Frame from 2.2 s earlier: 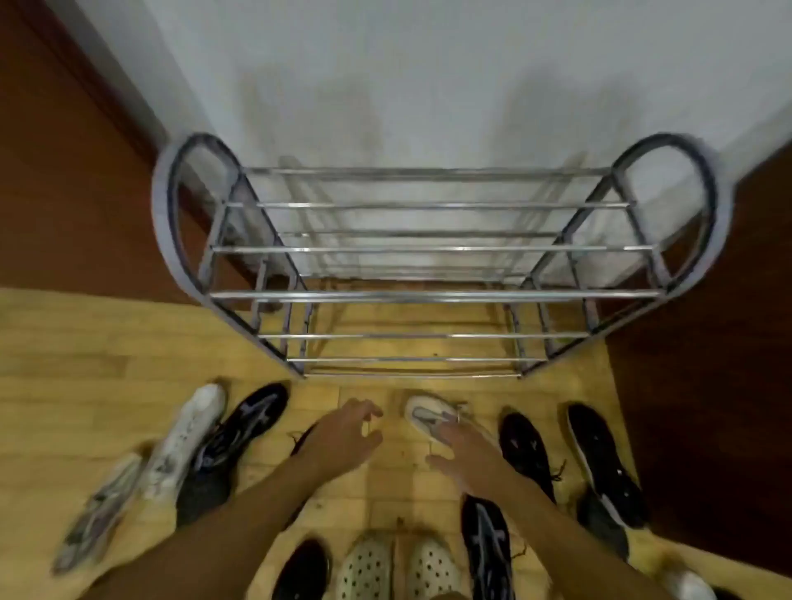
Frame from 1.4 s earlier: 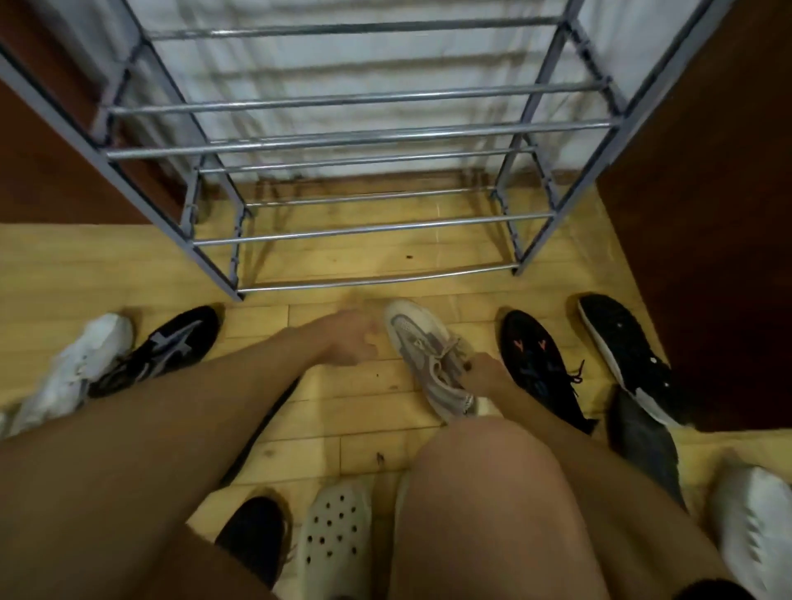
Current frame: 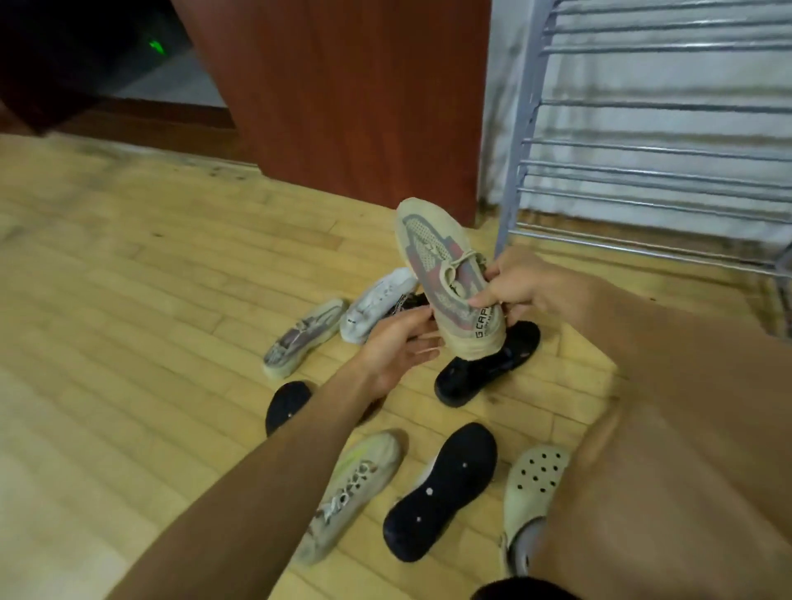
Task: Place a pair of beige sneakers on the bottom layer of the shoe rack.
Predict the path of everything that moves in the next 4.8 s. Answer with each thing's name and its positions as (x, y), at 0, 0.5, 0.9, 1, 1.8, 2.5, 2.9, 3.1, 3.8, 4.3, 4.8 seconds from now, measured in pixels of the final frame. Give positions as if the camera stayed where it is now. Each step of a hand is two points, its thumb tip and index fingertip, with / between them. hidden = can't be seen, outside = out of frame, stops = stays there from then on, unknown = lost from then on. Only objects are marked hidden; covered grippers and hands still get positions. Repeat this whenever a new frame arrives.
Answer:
beige sneaker with grey and pink panels: (450, 277) (405, 338) (381, 349) (382, 349) (390, 350) (405, 363) (399, 362) (408, 373) (433, 392) (468, 387) (582, 320)
beige sneaker with grey and pink panels: (304, 336) (304, 336) (304, 336) (304, 336) (304, 336) (313, 336) (336, 358) (368, 379) (387, 398) (405, 364) (522, 324)
left hand: (434, 309)/(442, 311) (327, 411)/(332, 409) (302, 372)/(303, 359) (308, 373)/(313, 361) (317, 367)/(312, 362) (298, 357)/(297, 356) (323, 354)/(328, 354) (363, 400)/(369, 398) (394, 438)/(386, 444) (409, 386)/(395, 391) (523, 350)/(508, 350)
right hand: (466, 309)/(473, 296) (412, 367)/(418, 359) (382, 370)/(392, 370) (381, 368)/(392, 371) (394, 364)/(401, 366) (414, 387)/(426, 372) (405, 384)/(415, 379) (411, 398)/(424, 398) (436, 421)/(451, 417) (479, 404)/(493, 393) (581, 344)/(589, 345)

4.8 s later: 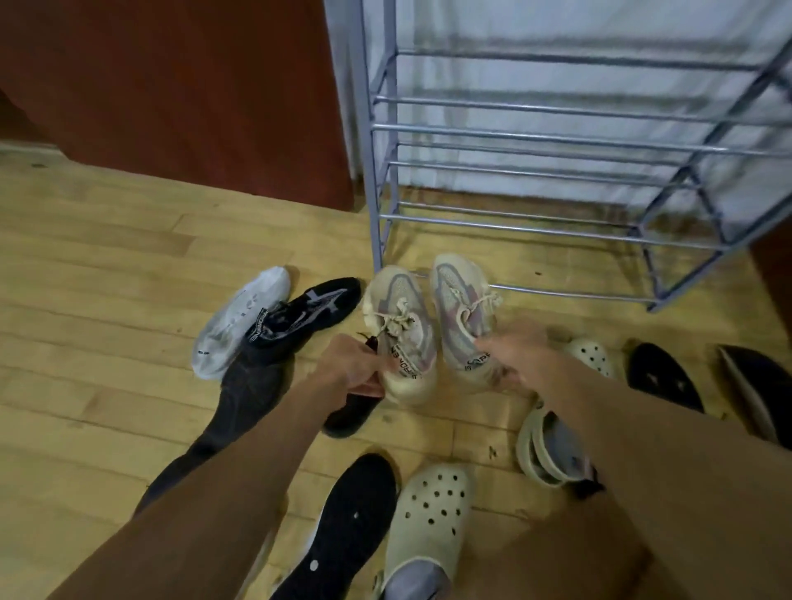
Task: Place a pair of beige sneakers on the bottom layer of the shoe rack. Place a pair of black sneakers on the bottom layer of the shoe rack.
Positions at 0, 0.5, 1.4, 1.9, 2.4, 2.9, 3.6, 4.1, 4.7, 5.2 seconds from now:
beige sneaker with grey and pink panels: (467, 319) (478, 241) (470, 233) stops
beige sneaker with grey and pink panels: (400, 334) (432, 247) (428, 231) stops
black sneaker with orange marks: (351, 406) (351, 406) (351, 406) (351, 406) (377, 375) (377, 384) (376, 359) (461, 137) outside (635, 344)
left hand: (403, 368)/(388, 368) (426, 277)/(423, 273) (413, 242)/(410, 246) (388, 306)/(384, 302) (368, 409)/(339, 383) (357, 403)/(325, 391) (351, 380)/(351, 384) (412, 202)/(420, 214) outside (723, 423)/(696, 402)
right hand: (468, 347)/(478, 346) (480, 272)/(483, 278) (471, 255)/(472, 265) (444, 290)/(447, 295) (414, 374)/(420, 380) (418, 375)/(415, 377) (420, 337)/(433, 344) (518, 144)/(496, 191) outside outside

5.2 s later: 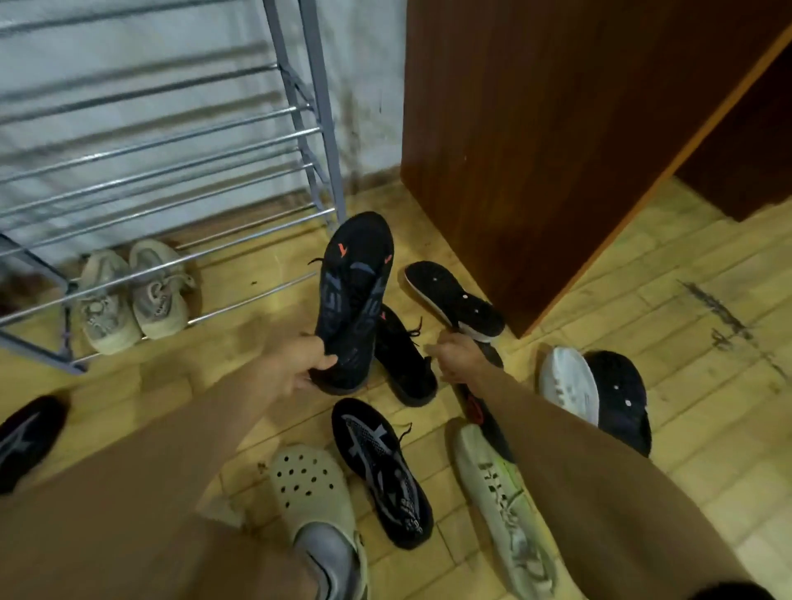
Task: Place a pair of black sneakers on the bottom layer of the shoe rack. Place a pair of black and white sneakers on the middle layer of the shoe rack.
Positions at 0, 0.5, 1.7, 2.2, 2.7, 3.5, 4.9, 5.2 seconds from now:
black sneaker with orange marks: (353, 302) (317, 373) (274, 279) (271, 256) (269, 255) stops
black sneaker with orange marks: (405, 356) (391, 349) (324, 264) (318, 251) (314, 246) (309, 241) stops
black and white patterned sneaker: (381, 471) (381, 471) (381, 471) (381, 471) (381, 471) (381, 471) (393, 469) (394, 481)
left hand: (335, 360)/(330, 349) (305, 424)/(294, 416) (276, 302)/(266, 303) (268, 276)/(260, 272) (264, 278)/(250, 273) (258, 269)/(249, 280) (371, 430)/(375, 426) (377, 404)/(378, 420)
right hand: (423, 347)/(430, 350) (411, 384)/(425, 381) (333, 286)/(340, 279) (323, 270)/(326, 266) (325, 265)/(324, 260) (313, 259)/(323, 260) (408, 519)/(420, 480) (412, 532)/(417, 523)

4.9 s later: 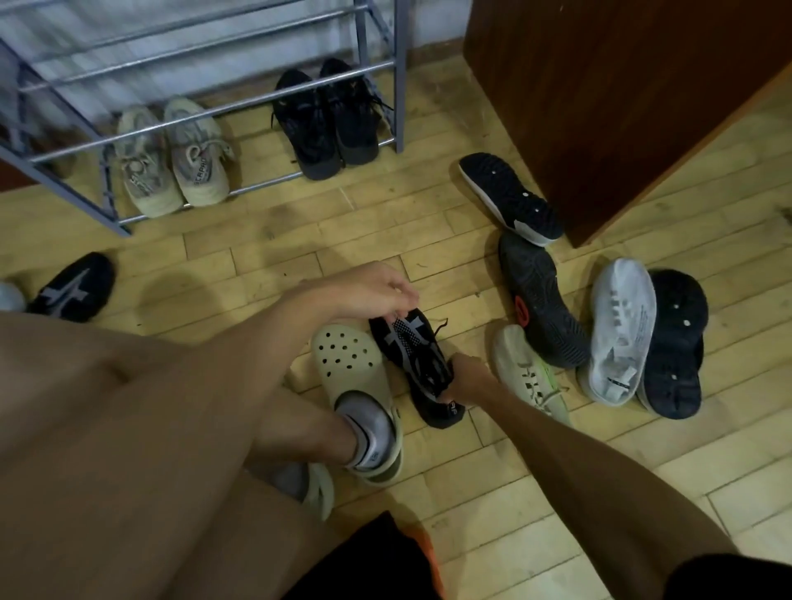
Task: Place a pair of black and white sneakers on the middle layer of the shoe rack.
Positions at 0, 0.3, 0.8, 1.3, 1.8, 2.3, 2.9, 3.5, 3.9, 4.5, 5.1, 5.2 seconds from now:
black and white patterned sneaker: (417, 366) (419, 376) (340, 137) outside outside outside (105, 267) (144, 314) (146, 307) (47, 299) (114, 169) (123, 148)
black and white patterned sneaker: (72, 292) (72, 292) (72, 292) (72, 292) (72, 292) (72, 292) (92, 321) (147, 394) (142, 395) (61, 379) (65, 225) (64, 188)
left hand: (419, 302)/(422, 302) (430, 275)/(425, 295) (297, 138)/(287, 148) outside outside outside (5, 345)/(7, 349) (115, 421)/(85, 438) (136, 416)/(134, 434) (54, 412)/(45, 423) (24, 272)/(34, 273) (30, 234)/(39, 235)
right hand: (436, 402)/(450, 371) (440, 412)/(444, 407) (343, 183)/(363, 179) outside outside outside (110, 293)/(119, 279) (151, 331)/(165, 314) (149, 326)/(162, 307) (63, 311)/(86, 293) (134, 199)/(150, 184) (143, 176)/(158, 168)

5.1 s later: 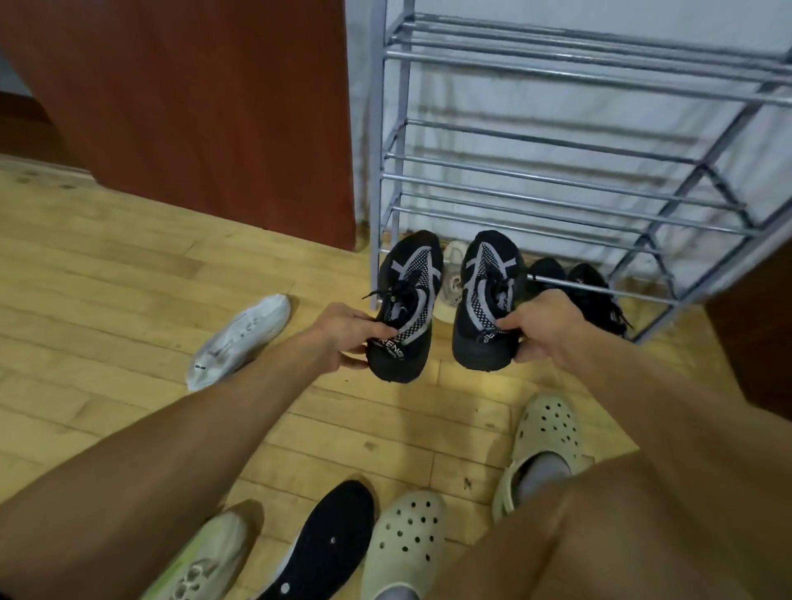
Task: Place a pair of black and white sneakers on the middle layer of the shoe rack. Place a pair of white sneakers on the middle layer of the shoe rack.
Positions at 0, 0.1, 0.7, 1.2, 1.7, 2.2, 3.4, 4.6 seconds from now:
black and white patterned sneaker: (489, 301) (498, 289) (485, 225) (472, 223) stops
black and white patterned sneaker: (405, 306) (420, 282) (435, 219) (430, 217) stops
white sneaker with black sole and green heel tab: (322, 544) (322, 544) (322, 544) (322, 544) (322, 544) (322, 544) (305, 569) (318, 577)
left hand: (400, 336)/(390, 334) (414, 313)/(406, 311) (428, 233)/(425, 233) (419, 224)/(417, 229) (371, 272)/(374, 278) (280, 498)/(290, 486) (296, 569)/(299, 530) (288, 580)/(291, 563)
right hand: (497, 328)/(501, 319) (504, 314)/(509, 310) (490, 239)/(491, 238) (481, 233)/(474, 238) (448, 296)/(440, 296) (320, 477)/(321, 471) (318, 465)/(318, 450) (353, 410)/(366, 411)

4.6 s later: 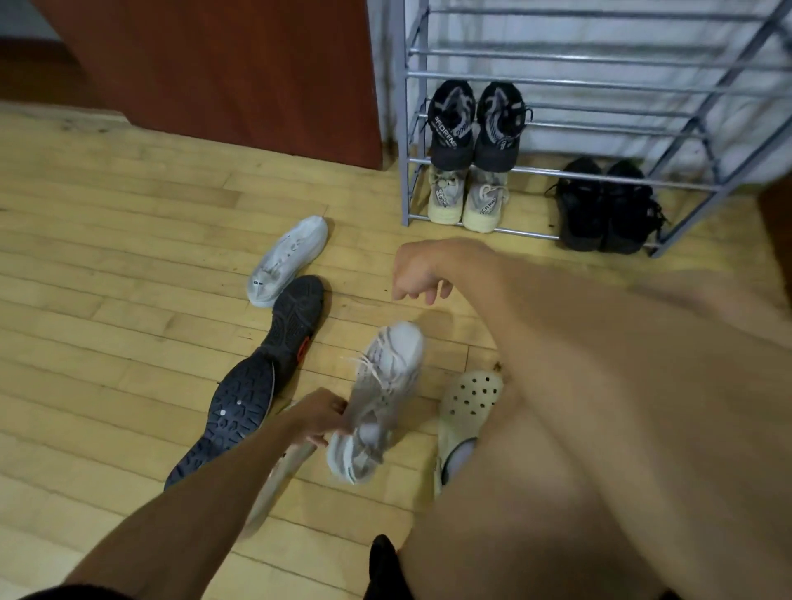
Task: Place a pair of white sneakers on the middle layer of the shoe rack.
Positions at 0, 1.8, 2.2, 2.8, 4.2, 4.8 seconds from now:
white sneaker with black sole and green heel tab: (375, 402) (713, 362) (666, 421) (601, 392) (595, 340) (553, 322)
white sneaker with black sole and green heel tab: (749, 322) (749, 322) (749, 322) (749, 322) (764, 353) (749, 340)
left hand: (349, 433)/(350, 424) outside outside (737, 488)/(716, 449) (714, 392)/(700, 369) (656, 346)/(633, 332)
right hand: (390, 296)/(401, 298) outside outside outside outside (768, 388)/outside

